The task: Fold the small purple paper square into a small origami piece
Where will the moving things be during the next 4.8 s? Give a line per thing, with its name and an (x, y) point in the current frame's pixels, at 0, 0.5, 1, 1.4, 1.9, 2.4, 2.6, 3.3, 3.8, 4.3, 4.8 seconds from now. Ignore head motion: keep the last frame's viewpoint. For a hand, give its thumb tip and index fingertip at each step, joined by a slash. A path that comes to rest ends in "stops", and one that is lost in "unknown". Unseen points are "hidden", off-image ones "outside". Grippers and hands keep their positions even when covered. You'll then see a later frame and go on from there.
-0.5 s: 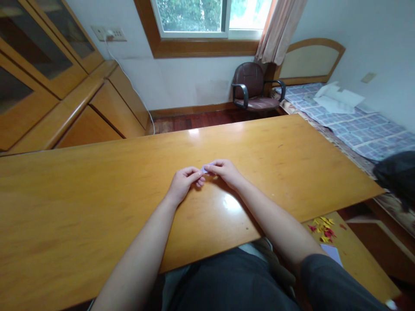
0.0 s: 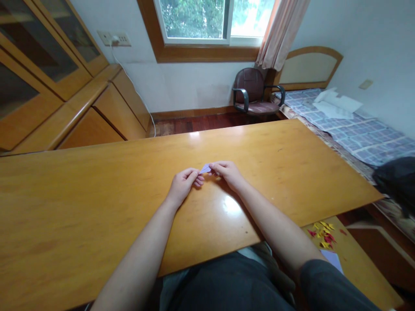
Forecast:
left hand: (200, 171)/(202, 176) (205, 175)/(204, 176) (200, 171)/(201, 173) (195, 167)/(198, 170) (197, 168)/(197, 170) (197, 168)/(199, 171) (198, 169)/(199, 172) (201, 172)/(202, 173) (200, 170)/(202, 166) stops
right hand: (210, 165)/(208, 172) (209, 165)/(207, 171) (208, 168)/(205, 167) (211, 171)/(205, 169) (207, 178)/(200, 174) (205, 179)/(200, 172) (205, 180)/(201, 176) (205, 179)/(203, 178) (206, 176)/(204, 176) (207, 173)/(201, 173) (207, 172)/(201, 171)

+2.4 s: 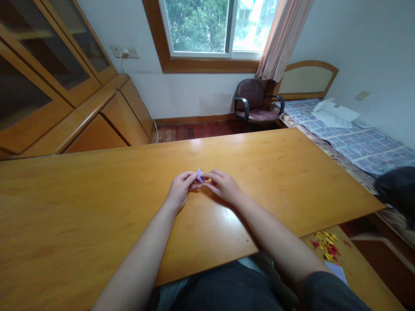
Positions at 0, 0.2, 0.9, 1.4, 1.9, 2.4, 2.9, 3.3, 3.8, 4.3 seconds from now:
left hand: (199, 174)/(200, 177) (200, 175)/(200, 178) (202, 178)/(203, 179) (201, 176)/(203, 172) (206, 182)/(202, 172) (201, 176)/(202, 172) (202, 177)/(204, 173) (203, 179)/(203, 173) stops

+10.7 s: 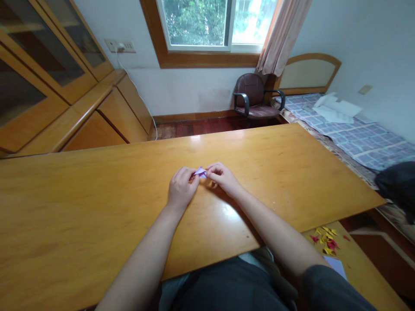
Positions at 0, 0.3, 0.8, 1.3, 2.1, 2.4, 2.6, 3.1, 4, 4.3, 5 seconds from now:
left hand: (197, 175)/(198, 175) (198, 175)/(199, 178) (200, 176)/(200, 179) (199, 176)/(201, 176) (199, 175)/(203, 172) (198, 174)/(200, 172) (199, 175)/(201, 173) (204, 177)/(205, 174) (205, 177)/(205, 176) (202, 175)/(201, 172) (196, 174)/(195, 169)
right hand: (206, 174)/(209, 178) (204, 175)/(207, 176) (203, 176)/(205, 177) (204, 175)/(208, 176) (204, 175)/(207, 176) (205, 177)/(205, 172) (206, 177)/(205, 168) (208, 174)/(206, 172) stops

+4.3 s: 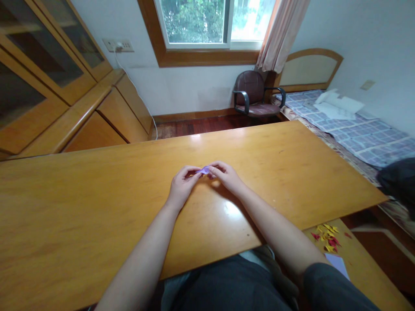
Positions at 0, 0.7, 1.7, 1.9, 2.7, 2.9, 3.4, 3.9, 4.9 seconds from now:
right hand: (209, 169)/(208, 170) (206, 174)/(205, 170) (208, 173)/(208, 168) (208, 173)/(208, 167) (208, 172)/(207, 171) (208, 169)/(208, 170) (205, 173)/(204, 169) (208, 172)/(206, 169) (206, 178)/(206, 170)

